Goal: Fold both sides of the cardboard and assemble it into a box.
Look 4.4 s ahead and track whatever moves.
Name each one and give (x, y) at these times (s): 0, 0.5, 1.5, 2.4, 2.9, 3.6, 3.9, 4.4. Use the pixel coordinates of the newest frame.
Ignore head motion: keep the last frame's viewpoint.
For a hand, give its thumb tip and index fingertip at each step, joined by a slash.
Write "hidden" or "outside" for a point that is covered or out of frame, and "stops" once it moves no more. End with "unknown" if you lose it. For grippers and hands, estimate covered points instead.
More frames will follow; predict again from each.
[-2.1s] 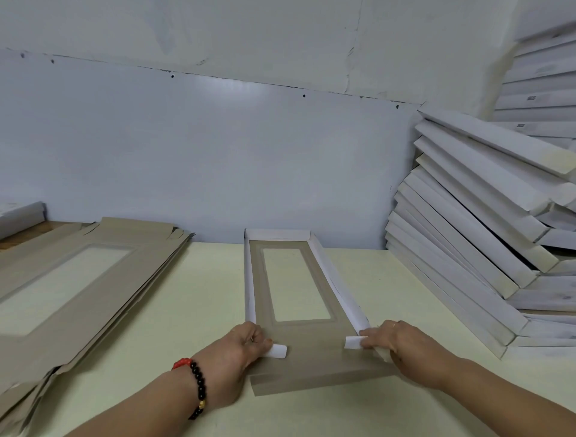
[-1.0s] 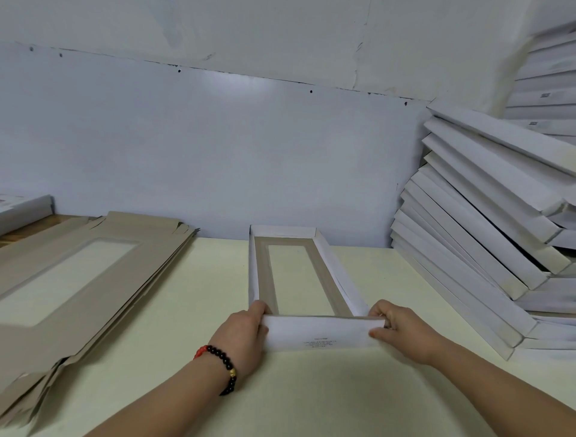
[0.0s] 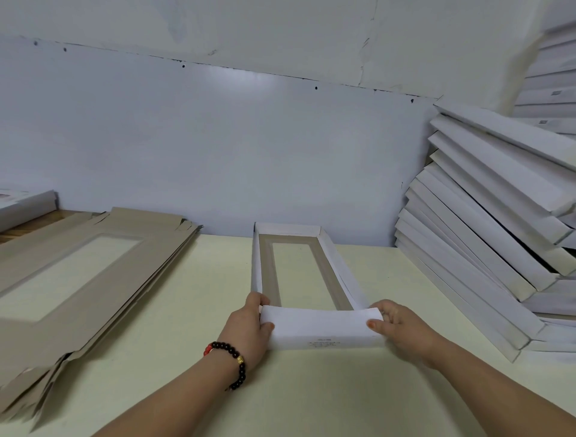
left hand: (266, 318)/(267, 299) (280, 328)/(273, 337) (274, 335)/(273, 344) (252, 339)/(254, 337) (255, 344)/(258, 346) (253, 345)/(267, 344) (254, 345)/(261, 348) (252, 346)/(262, 349)
right hand: (368, 322)/(364, 317) (369, 323)/(368, 333) (341, 343)/(346, 344) (279, 342)/(283, 340) (271, 310)/(267, 316) (267, 314)/(260, 316) (270, 307)/(265, 316) (265, 322)/(254, 322)

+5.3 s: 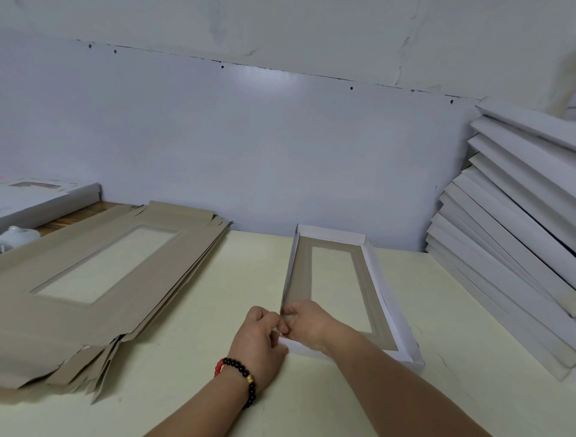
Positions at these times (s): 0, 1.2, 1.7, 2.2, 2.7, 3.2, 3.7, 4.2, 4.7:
white cardboard box lid with window: (337, 286) (338, 285) (338, 286) (332, 283) (326, 286) stops
left hand: (274, 346)/(284, 338) (279, 339)/(290, 334) (279, 335)/(289, 329) (268, 323)/(273, 321) (317, 357)/(328, 347) (309, 358)/(332, 344) (311, 356)/(336, 340) (306, 362)/(328, 347) (318, 358)/(341, 357)
right hand: (287, 330)/(280, 321) (305, 328)/(290, 334) (285, 351)/(291, 335) (352, 350)/(345, 340) (331, 387)/(348, 386) (353, 357)/(337, 356) (353, 360)/(342, 362) (362, 358)/(343, 361) (357, 354)/(342, 354)

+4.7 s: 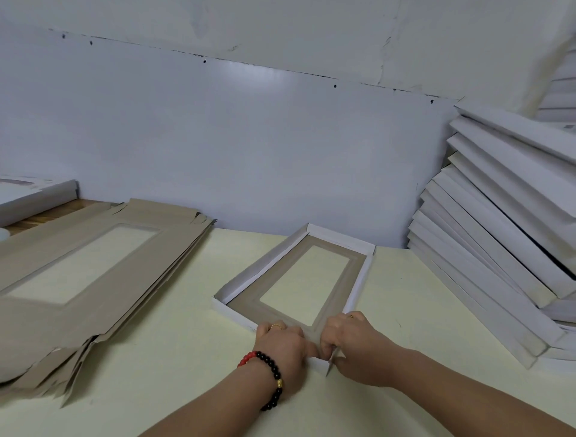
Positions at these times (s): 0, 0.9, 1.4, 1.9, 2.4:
white cardboard box lid with window: (306, 283) (305, 284) (307, 289) (329, 306) (308, 304)
left hand: (298, 353)/(322, 352) (334, 371)/(318, 348) (299, 346)/(288, 345) (264, 334)/(254, 336) (222, 327)/(211, 330)
right hand: (336, 349)/(322, 349) (324, 361)/(319, 353) (299, 346)/(296, 349) (330, 340)/(333, 340) (431, 347)/(432, 356)

